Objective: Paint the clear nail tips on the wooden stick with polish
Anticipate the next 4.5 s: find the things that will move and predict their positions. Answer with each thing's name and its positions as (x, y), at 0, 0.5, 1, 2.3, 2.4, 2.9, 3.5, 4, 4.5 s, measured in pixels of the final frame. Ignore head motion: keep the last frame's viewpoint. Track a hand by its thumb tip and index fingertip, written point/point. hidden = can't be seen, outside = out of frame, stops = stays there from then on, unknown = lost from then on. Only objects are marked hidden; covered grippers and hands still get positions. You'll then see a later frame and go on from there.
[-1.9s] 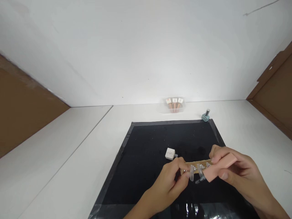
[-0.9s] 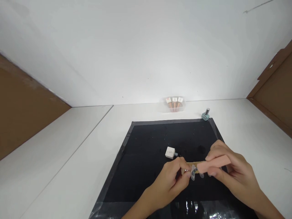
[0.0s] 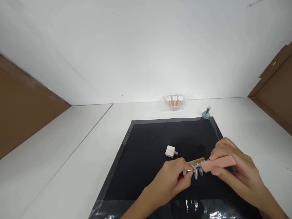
wooden stick with clear nail tips: (197, 165) (196, 164) (193, 161) (191, 155) (192, 155) (192, 156) (195, 162) (197, 164) (206, 180)
peach-handled polish brush: (217, 163) (215, 160) (213, 159) (213, 166) (211, 160) (211, 165) (211, 166) (216, 167) (229, 154)
left hand: (189, 171)/(190, 178) (189, 170)/(190, 178) (187, 167)/(187, 176) (185, 163)/(182, 174) (185, 164)/(184, 174) (187, 164)/(186, 173) (186, 167)/(185, 175) (186, 168)/(186, 173) (191, 170)/(185, 176)
right hand: (208, 168)/(210, 172) (206, 166)/(210, 171) (207, 164)/(208, 170) (207, 166)/(205, 171) (205, 163)/(204, 167) (202, 165)/(206, 166) (205, 168)/(206, 167) (206, 168)/(207, 167) (226, 158)/(220, 160)

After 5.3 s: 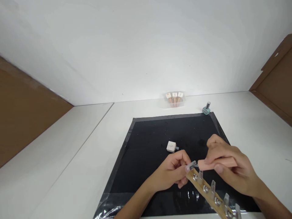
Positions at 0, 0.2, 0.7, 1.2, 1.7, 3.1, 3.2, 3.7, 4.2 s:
wooden stick with clear nail tips: (208, 192) (208, 192) (205, 192) (205, 193) (203, 194) (204, 169) (204, 169) (203, 170) (202, 168)
peach-handled polish brush: (216, 164) (215, 166) (218, 168) (220, 164) (215, 165) (212, 150) (216, 152) (210, 158) (217, 156)
right hand: (217, 165)/(206, 169) (217, 166)/(205, 168) (209, 165)/(206, 170) (208, 163)/(207, 170) (210, 163)/(207, 168) (203, 148)/(207, 159) (204, 149)/(209, 161) (202, 154)/(208, 166) (204, 153)/(209, 165)

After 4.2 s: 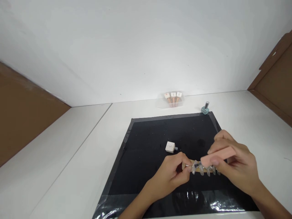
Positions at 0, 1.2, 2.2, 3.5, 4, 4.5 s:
wooden stick with clear nail tips: (202, 168) (200, 164) (196, 162) (199, 165) (200, 164) (205, 174)
peach-handled polish brush: (217, 156) (217, 152) (216, 159) (222, 162) (221, 154) (215, 154)
right hand: (204, 153)/(209, 166) (204, 153)/(209, 163) (206, 158)/(210, 164) (209, 160)/(208, 163) (208, 158)/(209, 164) (208, 157)/(208, 164)

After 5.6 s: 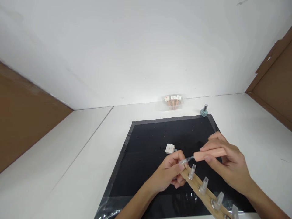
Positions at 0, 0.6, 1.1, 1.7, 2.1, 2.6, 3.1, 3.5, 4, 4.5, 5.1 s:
wooden stick with clear nail tips: hidden hidden hidden hidden hidden hidden (207, 175) (210, 174) (214, 181) stops
peach-handled polish brush: (209, 154) (209, 154) (206, 160) (208, 160) (206, 161) (212, 151) (216, 135) (216, 134) (209, 139) (217, 162) (223, 172)
white square polish bottle: (170, 148) (170, 148) (170, 148) (170, 148) (170, 148) (170, 148) (170, 148) (170, 148) (172, 151) (170, 146) (177, 149)
left hand: (185, 164)/(180, 168) (189, 165)/(183, 168) (189, 165)/(184, 168) (187, 164)/(181, 167) (192, 169)/(185, 172) (194, 170)/(186, 175) (193, 168)/(190, 170) (192, 174)/(187, 165) (170, 159)/(172, 148) (170, 149)/(175, 137) (179, 151)/(181, 138)
right hand: (204, 153)/(202, 159) (204, 156)/(201, 162) (203, 161)/(201, 164) (200, 159)/(201, 164) (201, 158)/(203, 169) (203, 150)/(206, 164) (212, 133)/(212, 144) (212, 131)/(211, 140) (205, 139)/(202, 143) (214, 164)/(208, 162) (218, 170)/(212, 169)

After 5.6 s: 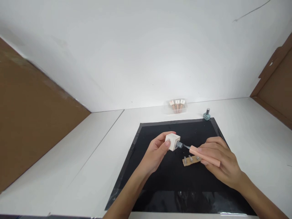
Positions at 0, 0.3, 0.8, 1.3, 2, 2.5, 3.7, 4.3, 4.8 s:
wooden stick with clear nail tips: (193, 160) (193, 160) (193, 160) (193, 160) (193, 160) (193, 160) (198, 149) (180, 156) (180, 159)
peach-handled polish brush: (204, 156) (204, 158) (202, 157) (207, 148) (212, 136) (218, 131) (205, 132) (201, 132) (195, 146)
left hand: (171, 139)/(176, 134) (173, 139)/(177, 134) (176, 141)/(178, 136) (177, 142)/(179, 136) (176, 149)/(172, 143) (173, 164)/(176, 154) (188, 146)/(187, 146) (177, 148)/(176, 154) (182, 152)/(180, 158)
right hand: (202, 156)/(194, 149) (201, 158)/(193, 150) (202, 155)/(191, 150) (207, 149)/(200, 150) (214, 135)/(210, 140) (219, 130)/(215, 133) (208, 130)/(206, 130) (202, 127)/(200, 133) (196, 142)/(194, 153)

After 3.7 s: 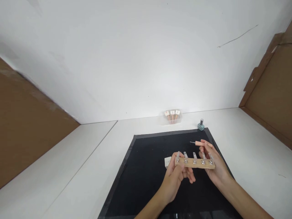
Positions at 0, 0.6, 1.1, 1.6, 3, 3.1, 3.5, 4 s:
wooden stick with clear nail tips: (195, 162) (179, 172) (180, 175) (179, 176) (180, 170) (180, 170) (180, 170) (179, 172)
peach-handled polish brush: (201, 144) (197, 144) (192, 159) (192, 154) (193, 159) (191, 160) (192, 157) (194, 154)
left hand: (185, 160)/(185, 159) (175, 162)/(174, 169) (179, 167)/(177, 173) (181, 168)/(178, 173) (181, 174)/(180, 175) stops
right hand: (203, 142)/(202, 142) (198, 139)/(196, 145) (193, 156)/(191, 167) (191, 154)/(188, 164) (189, 158)/(191, 167) (187, 160)/(190, 168) (188, 156)/(190, 165) (192, 152)/(190, 160)

